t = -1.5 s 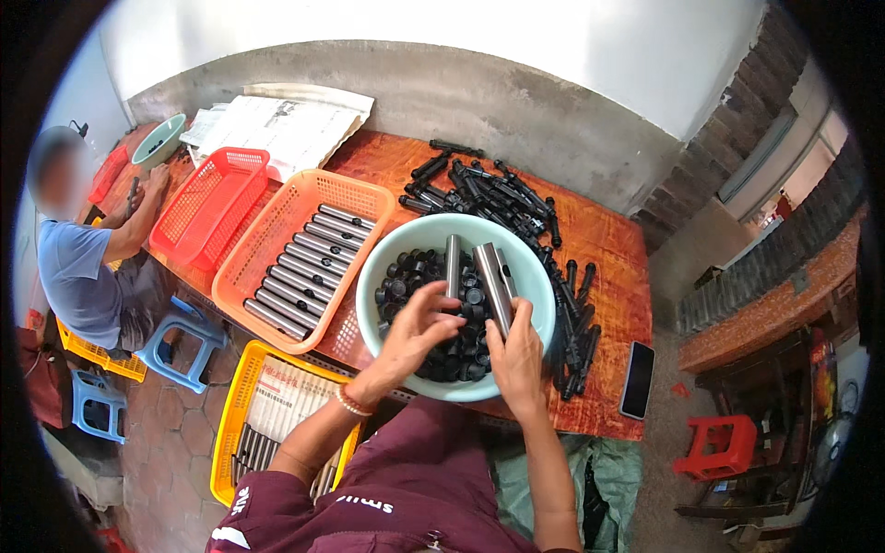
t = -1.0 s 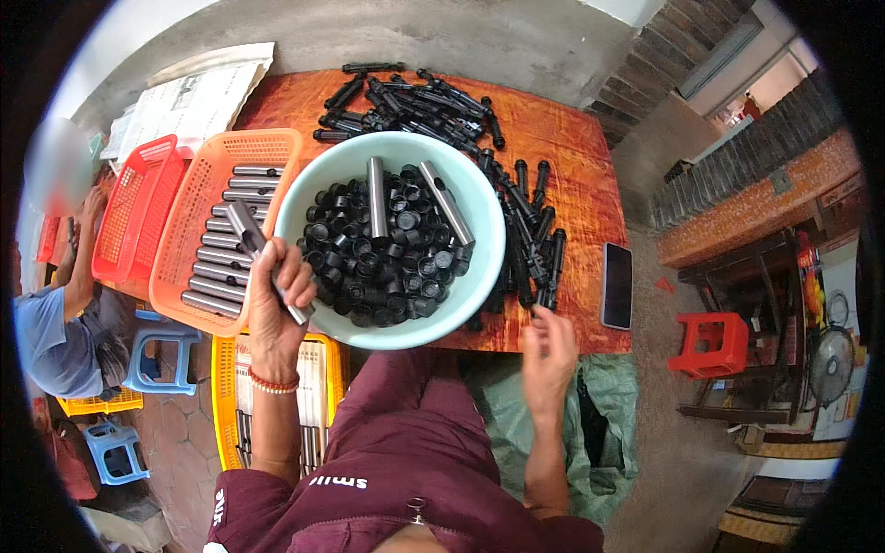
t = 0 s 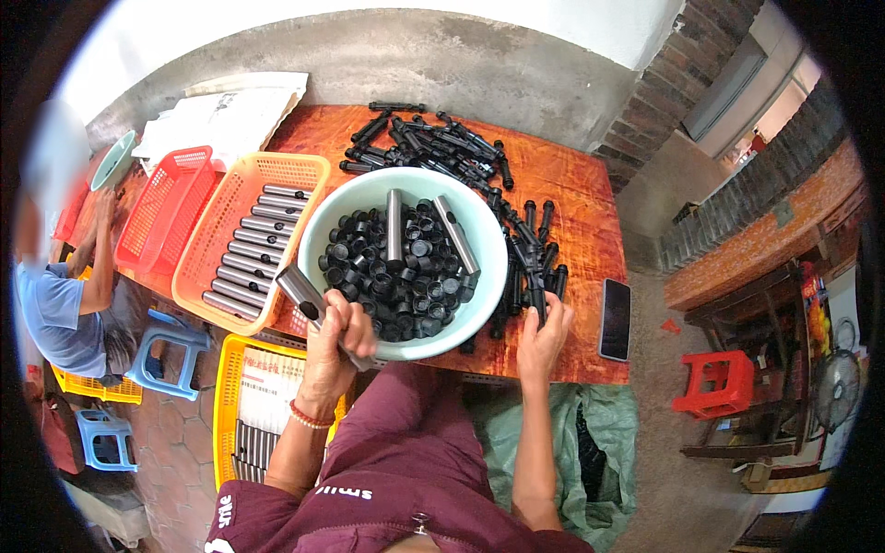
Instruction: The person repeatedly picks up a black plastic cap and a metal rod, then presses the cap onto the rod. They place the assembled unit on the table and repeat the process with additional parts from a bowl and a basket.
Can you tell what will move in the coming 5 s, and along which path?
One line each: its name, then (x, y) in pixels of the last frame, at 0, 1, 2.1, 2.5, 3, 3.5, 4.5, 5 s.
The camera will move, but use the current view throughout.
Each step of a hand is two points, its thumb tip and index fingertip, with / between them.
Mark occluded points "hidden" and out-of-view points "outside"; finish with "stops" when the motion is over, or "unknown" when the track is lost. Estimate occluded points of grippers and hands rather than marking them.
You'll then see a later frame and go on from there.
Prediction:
steel tube with side hole: (324, 317) (395, 288) (418, 305) (421, 315) (415, 321) (397, 299) (383, 320) (387, 316)
black plastic rod insert: (536, 293) (478, 376) (449, 398) (449, 402) (447, 397) (446, 385) (440, 378) (458, 385)
left hand: (336, 303)/(341, 324) (428, 282)/(434, 283) (442, 293)/(440, 312) (447, 305)/(442, 322) (442, 313)/(439, 333) (391, 289)/(419, 289) (396, 291)/(386, 321) (395, 283)/(383, 316)
right hand: (534, 311)/(547, 297) (488, 361)/(460, 366) (447, 377)/(428, 372) (447, 381)/(432, 385) (447, 382)/(444, 397) (433, 397)/(437, 388) (430, 384)/(449, 370) (547, 416)/(542, 319)

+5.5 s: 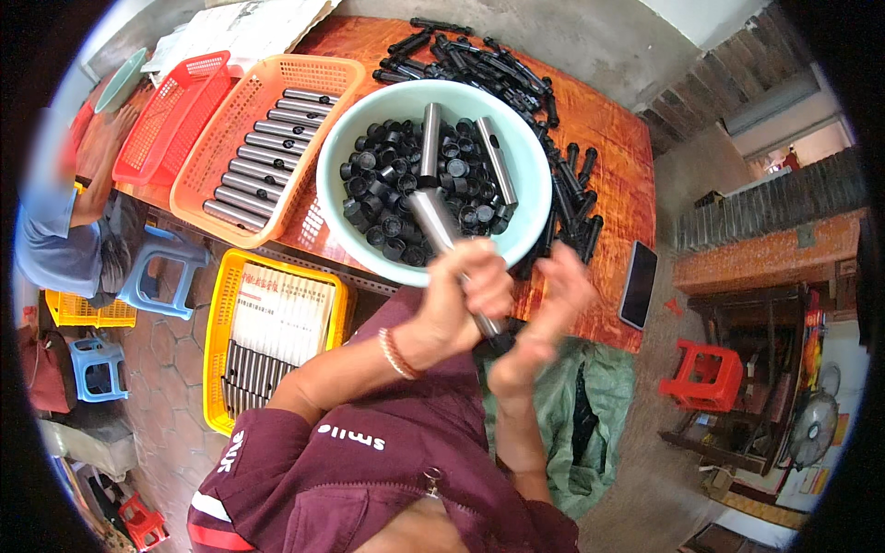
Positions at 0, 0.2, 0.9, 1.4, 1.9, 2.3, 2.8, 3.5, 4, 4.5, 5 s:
steel tube with side hole: (456, 263) (451, 259) (432, 248) (435, 252) (437, 253) (444, 259) (437, 258) (438, 263) (435, 266) (348, 244) (355, 284)
black plastic rod insert: (495, 343) (497, 335) (480, 318) (479, 323) (478, 323) (480, 328) (476, 327) (474, 330) (472, 333) (400, 302) (393, 339)
left hand: (473, 227)/(450, 262) (474, 232)/(453, 266) (451, 217)/(432, 251) (455, 221)/(436, 254) (458, 223)/(440, 255) (462, 230)/(443, 261) (456, 231)/(438, 263) (458, 237)/(442, 268) (456, 241)/(442, 272) (371, 216)/(359, 252) (389, 275)/(376, 296)
right hand: (568, 371)/(576, 255) (578, 353)/(566, 252) (480, 321)/(496, 304) (459, 330)/(490, 327) (459, 330)/(490, 329) (460, 333)/(490, 330) (454, 331)/(485, 329) (453, 331)/(483, 333) (451, 332)/(481, 333) (459, 292)/(478, 277) (497, 213)/(497, 186)

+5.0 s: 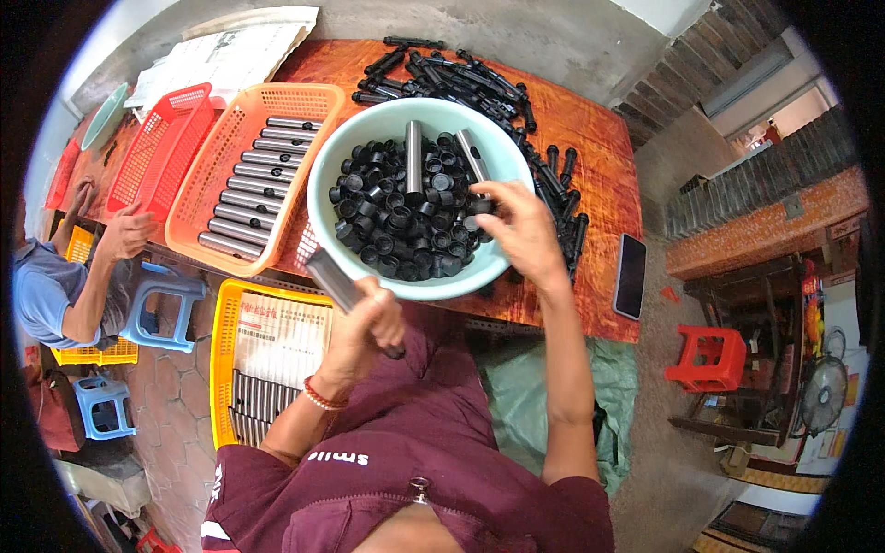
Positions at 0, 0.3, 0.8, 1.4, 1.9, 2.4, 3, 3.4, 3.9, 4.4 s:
steel tube with side hole: (354, 303) (502, 315) (551, 286) (551, 292) (551, 293) (553, 294) (551, 296) hidden hidden hidden
black plastic cap: (480, 207) (585, 260) (594, 285) (573, 286) (572, 288) (572, 290) (573, 289) hidden hidden hidden
left hand: (386, 291)/(375, 313) (529, 334)/(508, 333) (563, 296)/(555, 287) (555, 303)/(554, 289) (560, 300)/(552, 288) (565, 300)/(556, 289) (563, 299)/(552, 289) (564, 307)/(562, 289) (555, 324)/(560, 296) (564, 316)/(567, 290)
right hand: (484, 221)/(482, 195) (585, 263)/(588, 249) (596, 296)/(607, 284) (574, 299)/(585, 290) (568, 302)/(582, 272) (577, 301)/(576, 274) (566, 291)/(591, 288) (532, 282)/(547, 268) (501, 281)/(524, 276) (522, 269)/(535, 270)

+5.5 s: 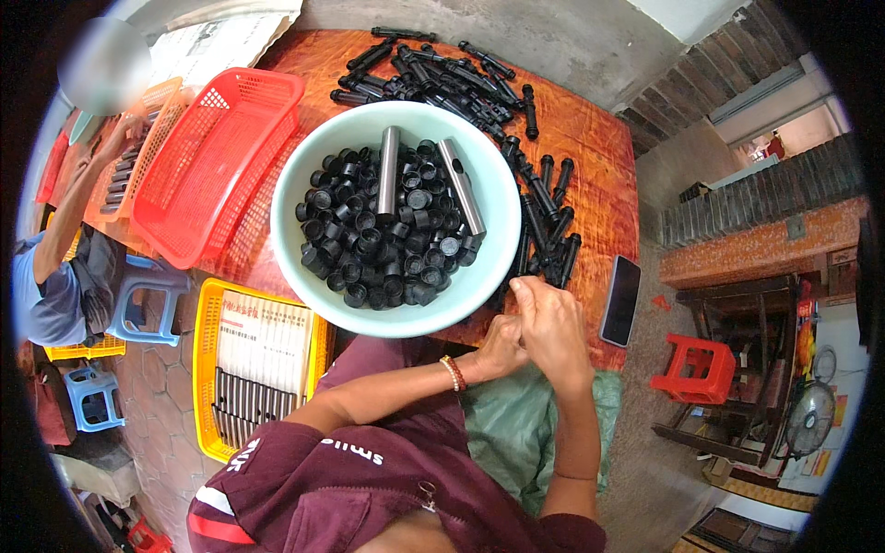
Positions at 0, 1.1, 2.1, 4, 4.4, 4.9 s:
steel tube with side hole: hidden (212, 195) (236, 264) (224, 268) stops
red plastic basket: (219, 166) (219, 166) (226, 183) stops
bunch of black plastic rods: (473, 80) (473, 80) (473, 80) (477, 86) (480, 88) (555, 89)
left hand: (541, 339)/(534, 333) (203, 205)/(207, 191) (259, 283)/(260, 262) (282, 269)/(291, 259) (278, 274)/(287, 266) (268, 295)/(280, 292)
right hand: (520, 281)/(522, 288) (607, 353)/(604, 326) (578, 354)/(569, 332) (475, 117)/(495, 90) (485, 125)/(506, 98) (551, 129)/(574, 108)

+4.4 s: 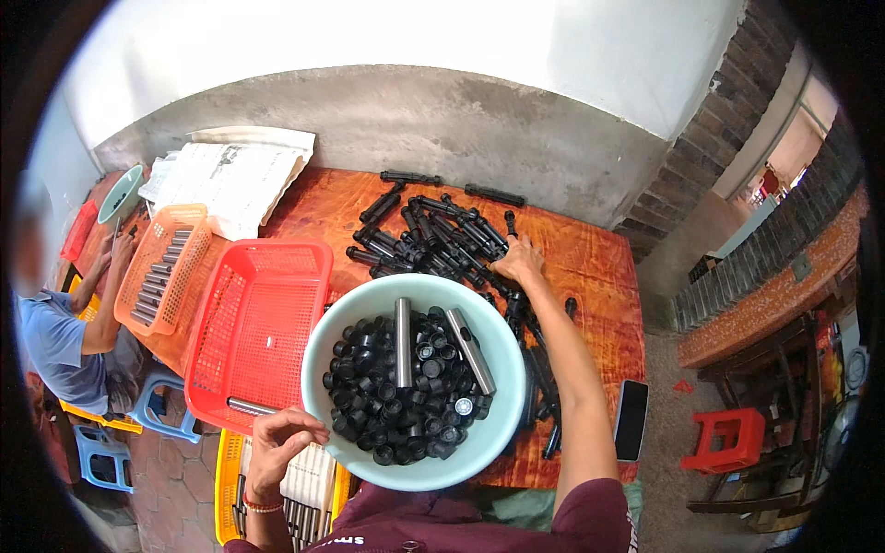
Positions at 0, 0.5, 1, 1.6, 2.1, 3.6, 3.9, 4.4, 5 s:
steel tube with side hole: (404, 343) (404, 343) (404, 343) (404, 343) (404, 343) (384, 363) (415, 422) (501, 522) (414, 472)
bunch of black plastic rods: (484, 238) (552, 235) (544, 354) (547, 399) stops
left hand: (312, 435)/(319, 427) (305, 453)/(314, 449) (333, 484)/(342, 478) (343, 494)/(352, 487) (364, 491)/(373, 483) (373, 356)/(412, 356) (409, 404)/(450, 435) (485, 509)/(505, 520) (436, 473)/(433, 479)
right hand: (492, 269)/(509, 237) (552, 270)/(573, 241) (532, 383)/(566, 356) (546, 414)/(561, 385) (577, 423)/(586, 404) (588, 459)/(592, 449) (584, 463)/(589, 449) (529, 530)/(530, 512) (588, 447)/(591, 440)

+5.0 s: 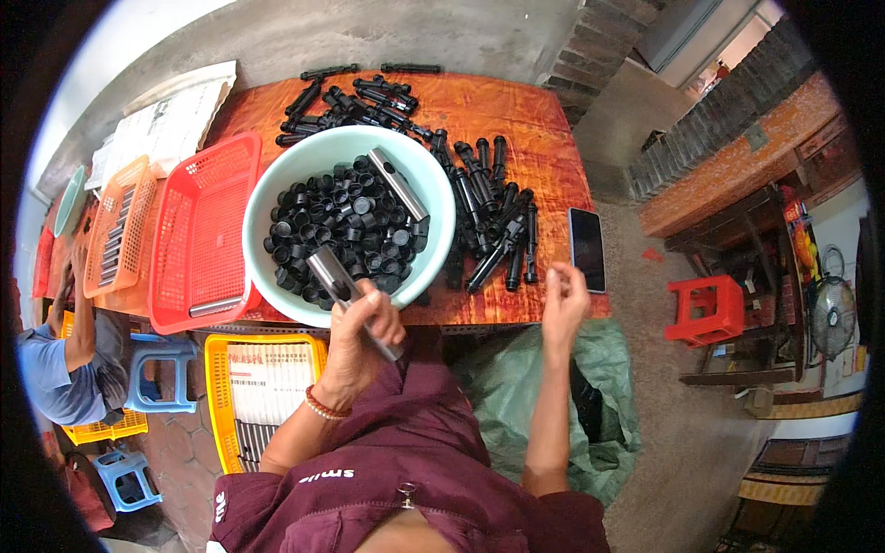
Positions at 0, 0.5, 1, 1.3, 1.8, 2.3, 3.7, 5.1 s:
steel tube with side hole: (355, 304) (337, 314) (359, 305) (396, 332) (405, 327) (410, 314) (465, 298) (449, 277)
black plastic rod insert: (531, 245) (540, 236) (441, 342) (404, 370) (428, 334) (488, 338) (473, 390) (475, 367)
left hand: (373, 292)/(373, 303) (360, 293)/(353, 328) (384, 300)/(403, 301) (418, 346)/(445, 345) (447, 353)/(446, 328) (453, 324)/(441, 322) (494, 285)/(485, 301) (430, 246)/(468, 269)
right hand: (545, 273)/(547, 268) (553, 264)/(555, 258) (534, 323)/(518, 310) (510, 327)/(491, 315) (500, 309)/(489, 288) (523, 313)/(509, 292) (482, 363)/(470, 375) (465, 368)/(459, 372)

